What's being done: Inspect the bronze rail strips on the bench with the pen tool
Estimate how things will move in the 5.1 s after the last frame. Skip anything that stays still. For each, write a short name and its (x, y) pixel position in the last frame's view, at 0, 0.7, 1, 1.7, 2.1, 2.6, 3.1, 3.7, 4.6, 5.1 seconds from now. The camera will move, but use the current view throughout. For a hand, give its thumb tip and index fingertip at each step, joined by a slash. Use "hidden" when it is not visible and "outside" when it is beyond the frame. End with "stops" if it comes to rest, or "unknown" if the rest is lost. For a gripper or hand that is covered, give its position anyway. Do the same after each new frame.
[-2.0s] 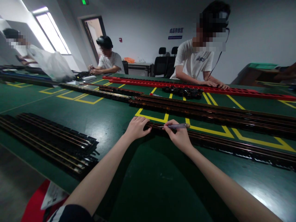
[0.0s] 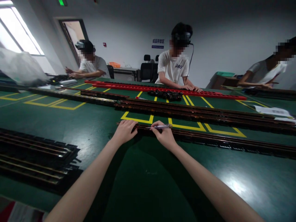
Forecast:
grey pen tool: (161, 127) (167, 127) (168, 127) (171, 126) (171, 126) (171, 126) (171, 126) (172, 126) (174, 127) (173, 129)
long bronze rail strips: (198, 136) (198, 136) (198, 136) (198, 136) (198, 136) (198, 136) (199, 137) (201, 136) (204, 138) (207, 139)
left hand: (136, 128)/(138, 124) (136, 128)/(138, 124) (136, 128)/(138, 124) (136, 128)/(138, 124) (136, 128)/(138, 124) (136, 129)/(138, 122) (146, 131)/(147, 124) (147, 129)/(147, 126) (147, 129)/(148, 126) (146, 130)/(151, 125)
right hand: (151, 128)/(151, 129) (156, 128)/(157, 129) (157, 128)/(158, 129) (160, 128)/(161, 129) (160, 128)/(160, 129) (160, 127)/(160, 129) (160, 127)/(160, 128) (161, 126)/(161, 128) (162, 127)/(163, 129) (163, 130)/(162, 131)

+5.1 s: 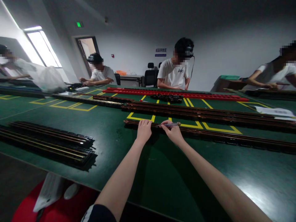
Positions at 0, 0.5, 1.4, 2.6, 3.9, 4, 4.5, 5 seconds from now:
grey pen tool: (170, 125) (171, 123) (180, 122) (178, 124) (181, 123) (181, 124) (181, 126) (187, 126)
long bronze rail strips: (202, 134) (204, 134) (209, 137) (210, 136) stops
left hand: (148, 126)/(152, 123) (147, 127)/(153, 123) (147, 127)/(152, 122) (157, 128)/(159, 123) (157, 127)/(158, 123) (157, 127)/(158, 124) stops
right hand: (161, 125)/(161, 126) (163, 124)/(163, 125) (170, 123)/(170, 125) (169, 124)/(169, 126) (172, 123)/(172, 126) (171, 124)/(172, 126) (171, 125)/(171, 127) (178, 123)/(178, 126)

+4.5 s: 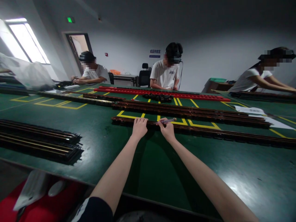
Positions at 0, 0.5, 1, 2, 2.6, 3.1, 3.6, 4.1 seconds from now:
grey pen tool: (166, 121) (172, 121) (172, 121) (176, 121) stops
left hand: (144, 124)/(148, 120) (144, 125)/(148, 120) (144, 125)/(148, 120) (145, 125)/(148, 120) (145, 125)/(148, 120) (145, 124)/(148, 120) (148, 124)/(150, 119) (153, 125)/(152, 121)
right hand: (158, 121)/(158, 123) (164, 119)/(164, 122) (163, 121)/(163, 123) (167, 120)/(167, 122) (166, 120)/(165, 123) stops

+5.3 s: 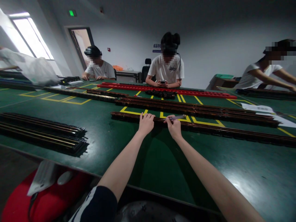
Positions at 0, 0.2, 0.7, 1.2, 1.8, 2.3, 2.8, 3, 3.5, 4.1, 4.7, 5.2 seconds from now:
grey pen tool: (176, 118) (176, 118) (178, 118) (177, 118) (177, 118) (178, 115) (179, 117) (180, 117) (181, 118) (182, 118) stops
long bronze rail strips: (191, 126) (189, 126) (188, 126) (188, 127) (188, 127) (187, 127) (187, 127) (188, 127) (187, 127) (188, 127) (186, 126) (184, 125)
right hand: (166, 117)/(166, 120) (167, 117)/(166, 120) (169, 116)/(168, 120) (167, 117)/(167, 120) (167, 117)/(167, 120) (168, 116)/(168, 120) (168, 118)/(169, 122) (169, 118)/(170, 122) (171, 118)/(171, 123) (171, 118)/(171, 123) stops

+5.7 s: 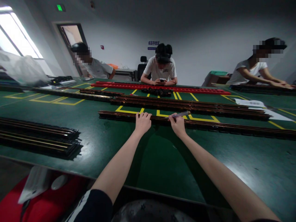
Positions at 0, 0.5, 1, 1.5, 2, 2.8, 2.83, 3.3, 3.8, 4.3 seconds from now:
left hand: (150, 119)/(152, 115) (149, 119)/(152, 115) (148, 119)/(152, 115) (147, 119)/(151, 115) (147, 119)/(152, 115) (155, 120)/(152, 115) (156, 120)/(152, 115) (155, 120)/(152, 116) (153, 119)/(153, 115) (151, 119)/(153, 115)

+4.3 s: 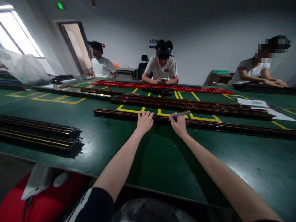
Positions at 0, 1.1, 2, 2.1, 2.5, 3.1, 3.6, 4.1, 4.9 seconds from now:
left hand: (152, 118)/(154, 114) (150, 118)/(155, 114) (148, 119)/(155, 114) (148, 119)/(155, 114) (154, 120)/(154, 114) (158, 119)/(153, 115) (157, 119)/(154, 115) (157, 119)/(154, 115) (154, 118)/(155, 114)

